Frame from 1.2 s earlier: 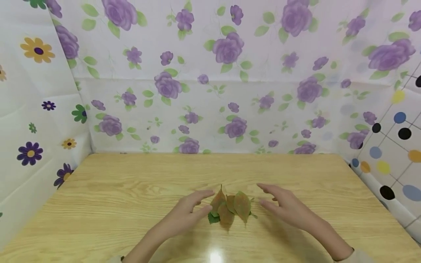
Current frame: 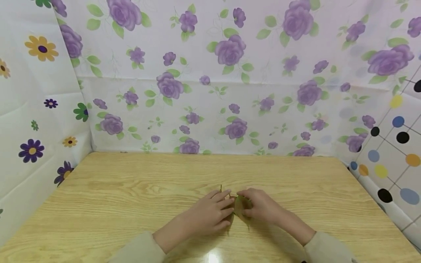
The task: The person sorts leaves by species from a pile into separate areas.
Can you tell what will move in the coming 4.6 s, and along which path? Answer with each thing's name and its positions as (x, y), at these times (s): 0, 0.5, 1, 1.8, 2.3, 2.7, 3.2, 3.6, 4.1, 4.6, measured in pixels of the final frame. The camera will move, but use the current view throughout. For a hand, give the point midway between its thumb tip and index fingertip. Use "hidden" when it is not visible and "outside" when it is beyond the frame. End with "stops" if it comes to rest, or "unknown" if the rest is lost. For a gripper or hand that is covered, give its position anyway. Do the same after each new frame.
olive-brown oval leaf: (241, 207) (240, 207) (239, 205) (241, 201) (242, 200) (241, 197) (249, 177) (260, 169) (280, 171) (289, 171)
orange-brown teardrop leaf: (219, 197) (220, 196) (220, 199) (222, 207) stops
right hand: (237, 201) (237, 201) (237, 199) (238, 195) (238, 192) (237, 187) (246, 170) (259, 163) (280, 164) (289, 164)

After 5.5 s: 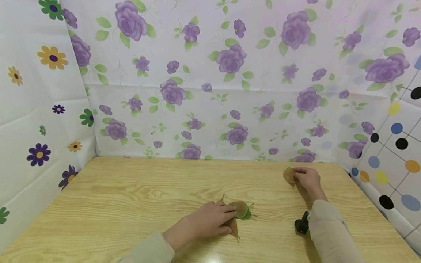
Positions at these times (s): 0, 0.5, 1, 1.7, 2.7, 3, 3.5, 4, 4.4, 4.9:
reddish-brown pointed leaf: (234, 227) (232, 227) (231, 227) (232, 220) (246, 196) (255, 182) (261, 174) (268, 177) (272, 175) (274, 175)
left hand: (232, 220) (231, 219) (229, 220) (231, 218) (240, 191) (249, 180) (254, 173) (259, 174) (265, 171) (267, 175)

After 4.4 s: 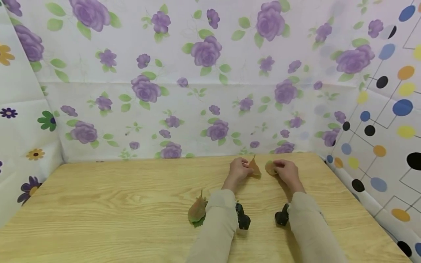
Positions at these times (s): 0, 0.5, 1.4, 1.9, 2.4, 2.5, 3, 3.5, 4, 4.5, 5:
orange-brown teardrop leaf: (197, 209) (197, 209) (197, 209) (197, 209) (197, 209) (197, 209) (197, 209) (197, 209) (192, 220) stops
left hand: (247, 166) (249, 169) (251, 161) (241, 163) (220, 174) (215, 175) (199, 189) (196, 197) (195, 212) stops
right hand: (270, 164) (270, 164) (270, 162) (271, 162) (272, 162) (272, 161) (266, 158) (231, 180) (215, 200) (211, 207) (211, 206)

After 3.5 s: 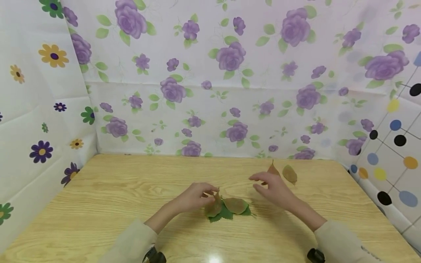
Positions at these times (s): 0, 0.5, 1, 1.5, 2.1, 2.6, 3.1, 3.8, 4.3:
tan-orange pointed leaf: (235, 206) (233, 206) (230, 208) (230, 207) (232, 207) (237, 193) (249, 172) (257, 169) (260, 172)
left hand: (214, 194) (212, 208) stops
right hand: (249, 181) (232, 198) (227, 205) (228, 204) (228, 204) (231, 187) (244, 166) (257, 165) (259, 168)

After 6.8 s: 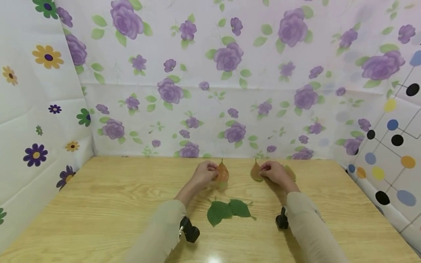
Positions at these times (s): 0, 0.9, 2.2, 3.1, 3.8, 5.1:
orange-brown teardrop leaf: (221, 174) (236, 175) (242, 172) stops
left hand: (216, 169) (228, 173) (233, 170) (234, 171) (224, 192) (217, 207)
right hand: (256, 170) (256, 171) (256, 171) (256, 169) (247, 171) (233, 210)

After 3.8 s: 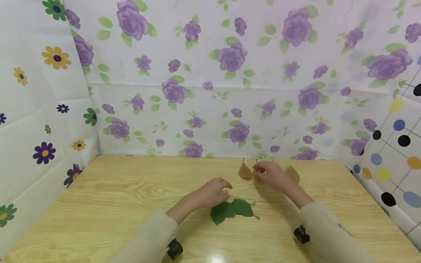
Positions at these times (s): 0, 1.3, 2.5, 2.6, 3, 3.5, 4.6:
small green serrated leaf: (228, 210) (228, 209) (230, 205) (230, 200) (216, 187) (182, 176) (158, 178)
left hand: (227, 191) (220, 206) (226, 204) (226, 201) (212, 185) (180, 173) (155, 175)
right hand: (250, 170) (236, 209) stops

